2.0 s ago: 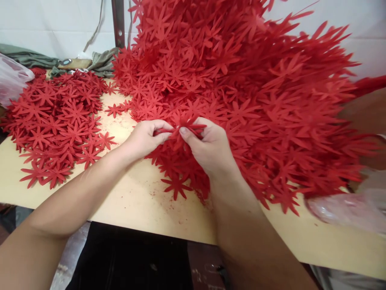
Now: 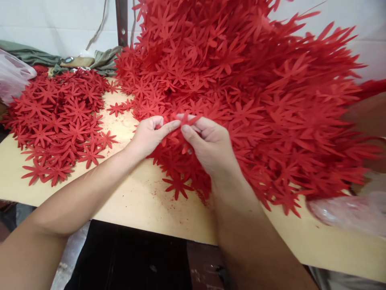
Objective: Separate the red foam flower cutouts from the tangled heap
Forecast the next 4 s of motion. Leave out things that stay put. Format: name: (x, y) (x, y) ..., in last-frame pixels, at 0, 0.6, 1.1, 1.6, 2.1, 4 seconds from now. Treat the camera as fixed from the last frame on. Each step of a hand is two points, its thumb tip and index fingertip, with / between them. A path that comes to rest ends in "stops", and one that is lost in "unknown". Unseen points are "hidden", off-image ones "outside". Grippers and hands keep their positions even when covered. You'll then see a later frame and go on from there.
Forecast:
small stack of red foam flowers: (188, 126) (193, 125) (191, 121) (191, 121) (179, 119) (111, 100)
right hand: (180, 124)/(179, 123) (203, 116)/(206, 121) (186, 123)/(186, 125) (185, 119)/(189, 142) (191, 120)/(191, 112) (216, 115)/(209, 112)

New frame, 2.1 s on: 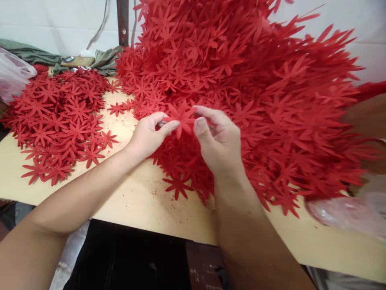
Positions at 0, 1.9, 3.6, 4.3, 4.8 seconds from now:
small stack of red foam flowers: (180, 118) (111, 99) hidden hidden hidden
left hand: (180, 121)/(169, 129) (125, 111)/(116, 106) unknown
right hand: (192, 120)/(192, 112) (217, 115)/(210, 112) unknown

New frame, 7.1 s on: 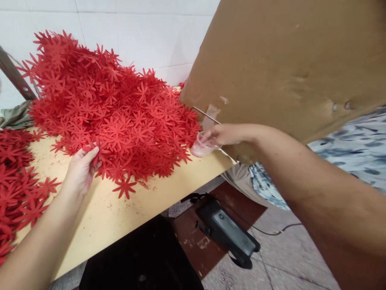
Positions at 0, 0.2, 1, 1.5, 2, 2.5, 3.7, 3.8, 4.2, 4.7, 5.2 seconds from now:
bunch of red foam flowers: (92, 151) (96, 152) (100, 153) (131, 154) (156, 155) (179, 156) (106, 133) (105, 135) (109, 133) (111, 130) (112, 134)
left hand: (101, 148)/(97, 147) (112, 152)/(103, 150) (96, 149)/(100, 148) (191, 132)/(194, 136) (209, 141)/(208, 139) unknown

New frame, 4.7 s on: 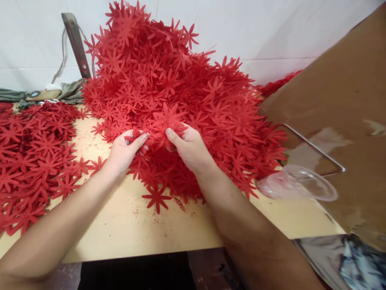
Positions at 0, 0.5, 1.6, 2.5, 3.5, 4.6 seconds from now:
bunch of red foam flowers: (165, 125) (162, 130) (161, 132) (141, 138) (139, 137) (150, 143)
left hand: (155, 135)/(146, 138) (151, 140)/(152, 139) (149, 142)/(149, 139) (150, 141)/(146, 138) (146, 140)/(143, 138) (149, 134)/(141, 151)
right hand: (167, 126)/(171, 136) (174, 117)/(179, 133) (178, 117)/(182, 134) (181, 119)/(174, 123) (170, 131)/(166, 129) (151, 146)/(152, 144)

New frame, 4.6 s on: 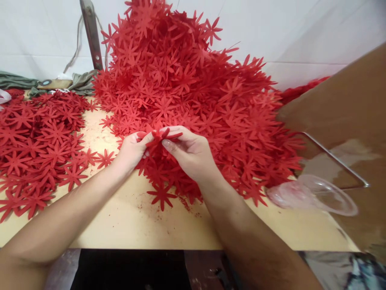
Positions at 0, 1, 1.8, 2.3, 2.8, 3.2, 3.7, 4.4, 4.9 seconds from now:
bunch of red foam flowers: (161, 138) (171, 131) (198, 118) (197, 117) (182, 122) (198, 118) (199, 114) (172, 128) (173, 130)
left hand: (160, 129)/(151, 145) (165, 135)/(162, 136) (153, 131)/(150, 137) (153, 130)/(149, 134) (153, 130)/(152, 132) (153, 129)/(146, 135) (151, 121)/(146, 109) (155, 121)/(146, 127) (160, 125)/(155, 131)
right hand: (163, 140)/(163, 139) (178, 129)/(177, 129) (192, 122)/(197, 122) (191, 124)/(190, 132) (179, 126)/(182, 136) (190, 123)/(195, 118) (191, 118)/(195, 139) (171, 132)/(178, 142) (177, 128)/(178, 129)

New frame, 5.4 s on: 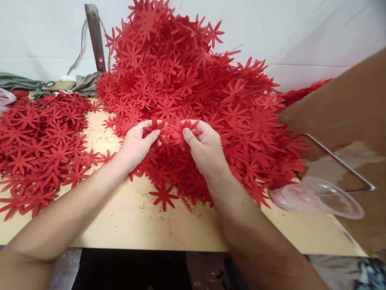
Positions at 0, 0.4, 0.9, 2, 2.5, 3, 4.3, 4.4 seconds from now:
bunch of red foam flowers: (176, 129) (177, 132) (168, 129) (201, 126) (204, 123) (164, 128) (174, 131) (177, 128)
left hand: (161, 130)/(164, 126) (177, 135)/(171, 135) (152, 124)/(146, 127) (164, 134)/(159, 136) (166, 133)/(159, 135) (157, 128)/(155, 136) (165, 127)/(157, 141) (163, 125)/(157, 138)
right hand: (181, 126)/(183, 132) (184, 127)/(187, 145) (180, 128)/(179, 129) (199, 120)/(201, 119) (201, 122)/(206, 119) (174, 133)/(174, 120) (174, 132)/(176, 136) (182, 127)/(185, 131)

